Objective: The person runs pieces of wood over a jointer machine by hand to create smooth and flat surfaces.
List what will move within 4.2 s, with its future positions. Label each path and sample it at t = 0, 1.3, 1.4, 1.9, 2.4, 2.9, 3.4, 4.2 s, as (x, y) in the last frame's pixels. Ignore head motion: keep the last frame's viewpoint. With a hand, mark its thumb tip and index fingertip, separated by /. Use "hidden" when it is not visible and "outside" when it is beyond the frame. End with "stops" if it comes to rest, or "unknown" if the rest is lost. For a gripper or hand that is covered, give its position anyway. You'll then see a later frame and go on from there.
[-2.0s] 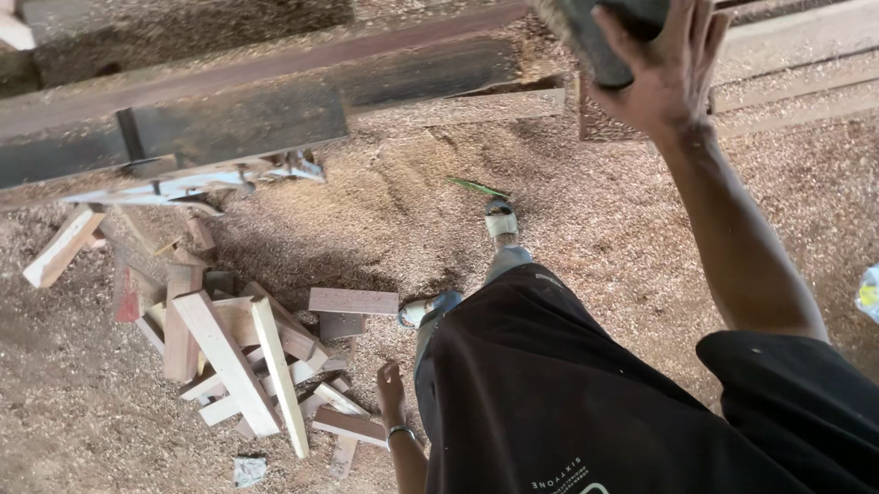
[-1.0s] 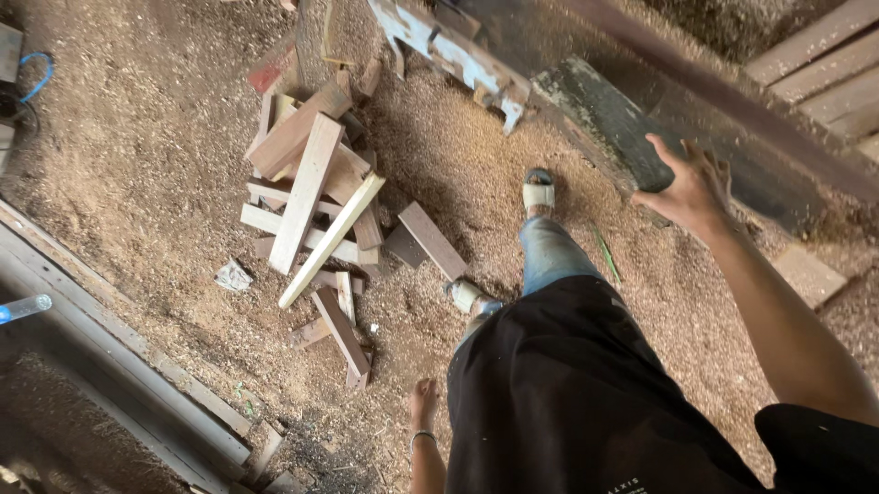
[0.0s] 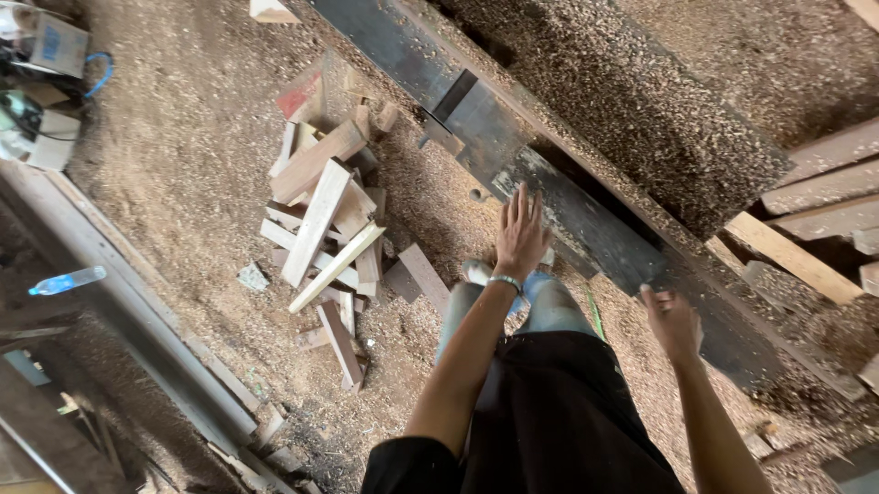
short weathered wooden plank: (580, 225) (418, 91) (417, 93) (552, 212) (543, 195) (502, 159) (475, 135) (403, 76)
left hand: (550, 230)/(538, 189) (372, 64)/(341, 30) (371, 58)/(343, 35) (492, 200)/(492, 165) (511, 184)/(499, 141) (478, 152)/(455, 99) (452, 130)/(429, 76) (368, 64)/(335, 21)
right hand: (647, 287)/(666, 293) (463, 156)/(477, 163) (464, 159)/(478, 165) (585, 253)/(634, 269) (568, 243)/(614, 264) (545, 207)/(562, 217) (523, 188)/(538, 193) (457, 160)/(476, 165)

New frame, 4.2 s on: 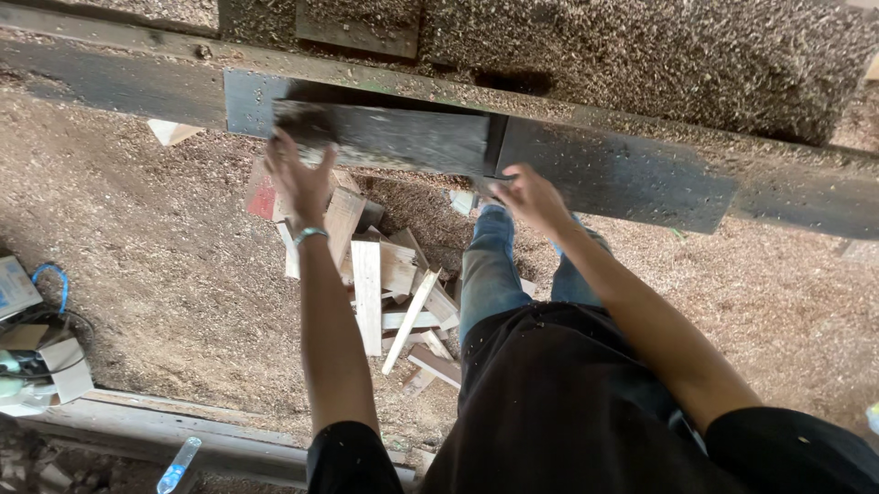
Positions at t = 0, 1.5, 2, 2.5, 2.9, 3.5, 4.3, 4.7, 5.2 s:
short weathered wooden plank: (382, 137) (588, 161) (523, 154) (494, 145) (480, 138) (461, 134) (350, 123) (457, 133) (612, 154)
left hand: (336, 147)/(277, 127) (581, 157)/(502, 132) (510, 152)/(429, 134) (482, 140)/(400, 121) (467, 142)/(385, 120) (448, 135)/(367, 112) (277, 108)/(226, 109) (400, 122)/(346, 117) (595, 169)/(542, 136)
right hand: (494, 185)/(508, 173) (654, 178)/(657, 171) (596, 168)/(598, 162) (571, 158)/(575, 153) (557, 161)/(581, 170) (541, 151)/(541, 147) (430, 147)/(466, 155) (536, 157)/(538, 159) (689, 183)/(713, 203)

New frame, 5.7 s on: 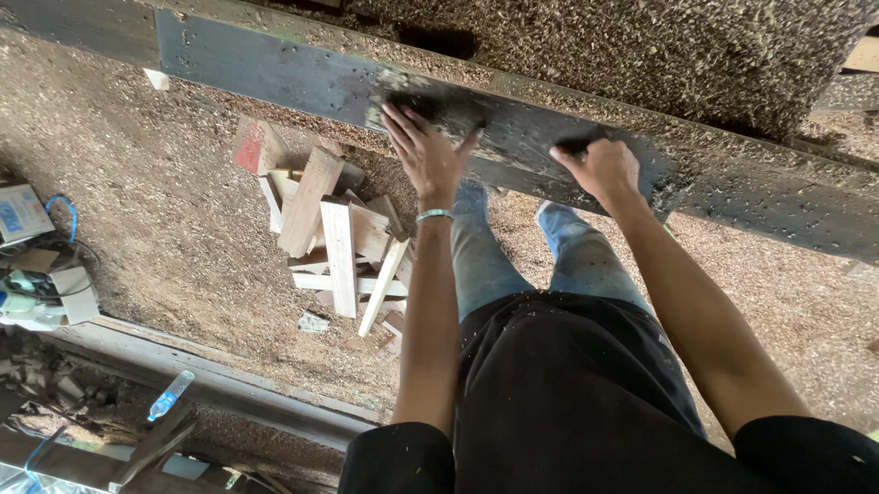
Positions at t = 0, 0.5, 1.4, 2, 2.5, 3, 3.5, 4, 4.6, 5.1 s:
short weathered wooden plank: (489, 130) (454, 118) (416, 106) (354, 93) (300, 72) (464, 121) (552, 140) (456, 108) (400, 90) (350, 72)
left hand: (482, 130)/(395, 104) (454, 127)/(366, 96) (408, 114)/(324, 80) (346, 107)/(267, 69) (230, 49)/(202, 47) (428, 120)/(359, 92) (535, 150)/(466, 120) (443, 119)/(345, 80) (389, 98)/(292, 65) (342, 79)/(252, 43)
right hand: (554, 155)/(575, 165) (531, 150)/(539, 144) (488, 135)/(507, 137) (425, 116)/(454, 128) (374, 106)/(414, 117) (538, 152)/(547, 144) (625, 174)/(659, 192) (529, 142)/(559, 156) (481, 124)/(513, 135) (428, 105)/(461, 121)

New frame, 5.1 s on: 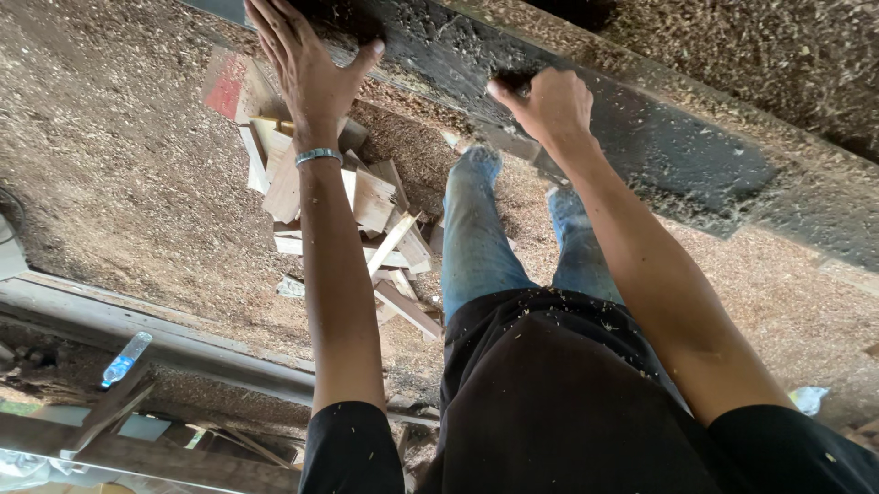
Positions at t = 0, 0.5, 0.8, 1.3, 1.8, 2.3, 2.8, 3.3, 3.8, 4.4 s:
short weathered wooden plank: (396, 38) (320, 44) (329, 79) (574, 187) (651, 155) (655, 152) (623, 122) (529, 79) (416, 47) (480, 80)
right hand: (488, 87)/(523, 109) (417, 79)/(466, 75) (463, 180)/(508, 129) (686, 243)/(674, 252) (732, 213)/(725, 219) (743, 193)/(739, 194) (697, 168)/(705, 165) (602, 125)/(619, 118) (499, 95)/(530, 95) (591, 144)/(607, 151)

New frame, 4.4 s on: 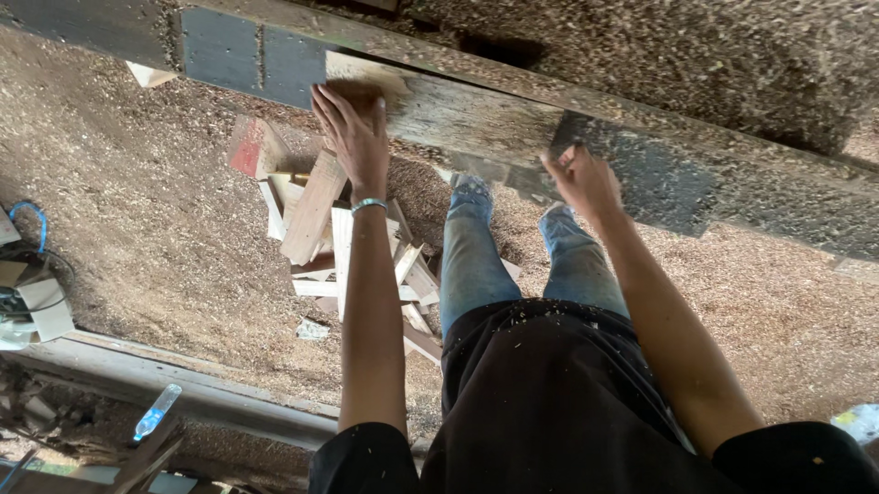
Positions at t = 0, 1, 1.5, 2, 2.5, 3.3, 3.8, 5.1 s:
short weathered wooden plank: (442, 111) (563, 127) (512, 120) (344, 89) (327, 82) (618, 142) (560, 114) (388, 61)
left hand: (386, 100)/(321, 86) (583, 153)/(505, 105) (530, 131)/(447, 89) (370, 105)/(268, 57) (286, 62)/(225, 51) (586, 141)/(537, 114) (551, 116)/(470, 78) (377, 66)/(290, 22)
right hand: (545, 159)/(564, 167) (633, 173)/(647, 167) (587, 150)/(607, 151) (427, 112)/(442, 115) (431, 129)/(458, 135) (692, 180)/(707, 187) (636, 153)/(658, 162) (475, 95)/(504, 107)

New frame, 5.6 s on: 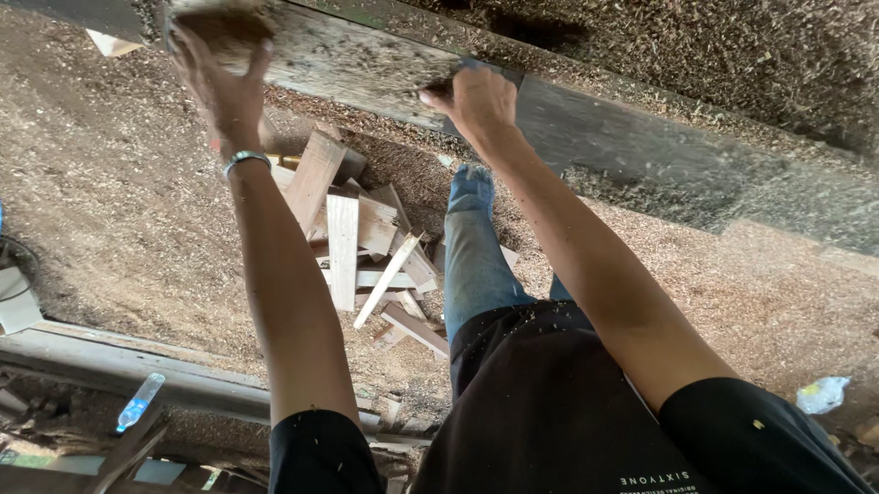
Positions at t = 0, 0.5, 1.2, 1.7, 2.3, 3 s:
short weathered wooden plank: (316, 58) (564, 112) (581, 100) (519, 82) (470, 67) (337, 43)
left hand: (272, 48)/(170, 21) (526, 119)/(451, 82) (591, 122)/(507, 73) (526, 104)/(440, 62) (479, 89)/(382, 43) (295, 23)/outside
right hand: (426, 98)/(462, 105) (642, 161)/(662, 164) (650, 152)/(679, 164) (598, 136)/(626, 142) (555, 121)/(584, 128) (417, 111)/(455, 124)

